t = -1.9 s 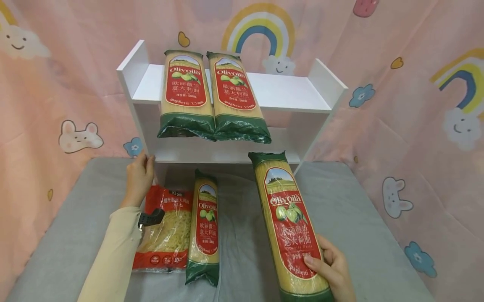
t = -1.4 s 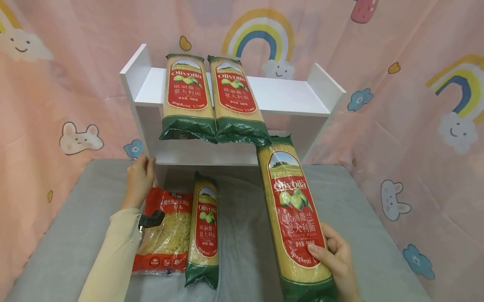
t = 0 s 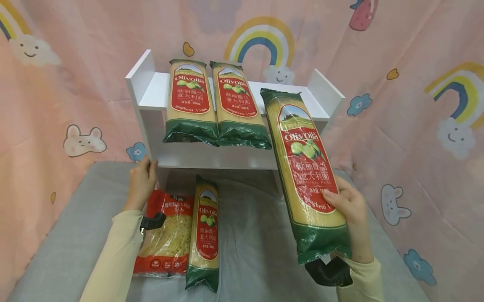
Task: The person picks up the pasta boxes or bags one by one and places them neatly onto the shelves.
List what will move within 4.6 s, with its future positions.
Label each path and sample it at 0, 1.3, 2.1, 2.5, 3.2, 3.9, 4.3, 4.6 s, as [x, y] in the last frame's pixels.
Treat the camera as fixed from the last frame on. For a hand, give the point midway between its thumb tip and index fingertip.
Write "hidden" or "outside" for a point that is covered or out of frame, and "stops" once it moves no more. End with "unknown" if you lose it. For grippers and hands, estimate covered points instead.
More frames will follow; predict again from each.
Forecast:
green and yellow spaghetti pack: [304, 168] [289, 114] [285, 110] [283, 108] [283, 104] stops
right hand: [326, 180] [304, 120] [306, 134] [304, 129] [313, 134] [278, 192] [257, 212] [247, 223]

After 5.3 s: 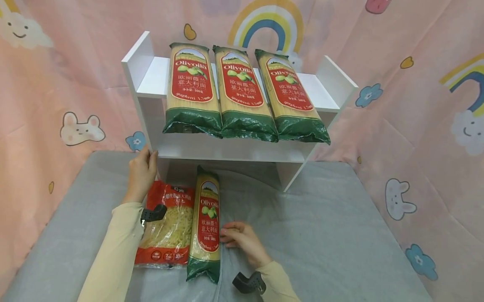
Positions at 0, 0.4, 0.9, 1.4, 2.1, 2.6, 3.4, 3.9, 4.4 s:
green and yellow spaghetti pack: [206, 223] [206, 223] [205, 222] [205, 223] [203, 224] [206, 224] [216, 228] [215, 230] [215, 237]
right hand: [230, 227] [229, 226] [225, 227] [221, 233] [215, 233] [216, 229] [226, 230] [225, 233] [225, 240]

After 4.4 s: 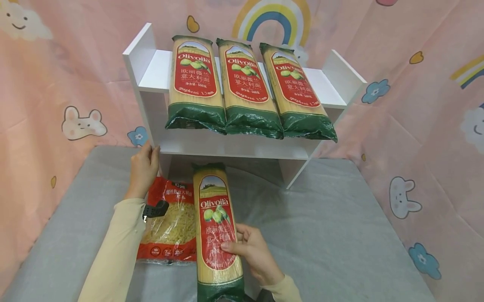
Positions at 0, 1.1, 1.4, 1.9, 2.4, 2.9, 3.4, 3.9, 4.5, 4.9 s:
green and yellow spaghetti pack: [217, 234] [219, 214] [218, 199] [214, 170] [212, 154] [212, 154] [211, 146] stops
right hand: [227, 237] [230, 219] [229, 204] [226, 176] [225, 161] [230, 185] [225, 172] [227, 182] [227, 197] [226, 200]

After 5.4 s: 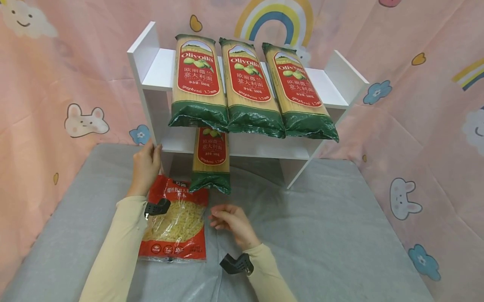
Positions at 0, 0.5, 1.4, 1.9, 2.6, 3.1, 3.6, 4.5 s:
red bag of fusilli pasta: [175, 219] [175, 219] [173, 222] [173, 223] [173, 225] [182, 237] [208, 249] [262, 219]
right hand: [219, 211] [211, 218] [197, 225] [192, 220] [189, 226] [202, 231] [223, 237] [287, 220]

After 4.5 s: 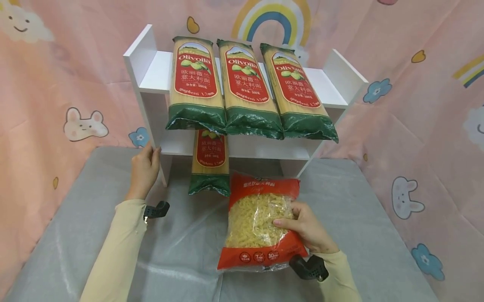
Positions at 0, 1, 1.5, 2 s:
red bag of fusilli pasta: [262, 221] [265, 168] [264, 154] hidden
right hand: [288, 222] [283, 162] [284, 136] unknown

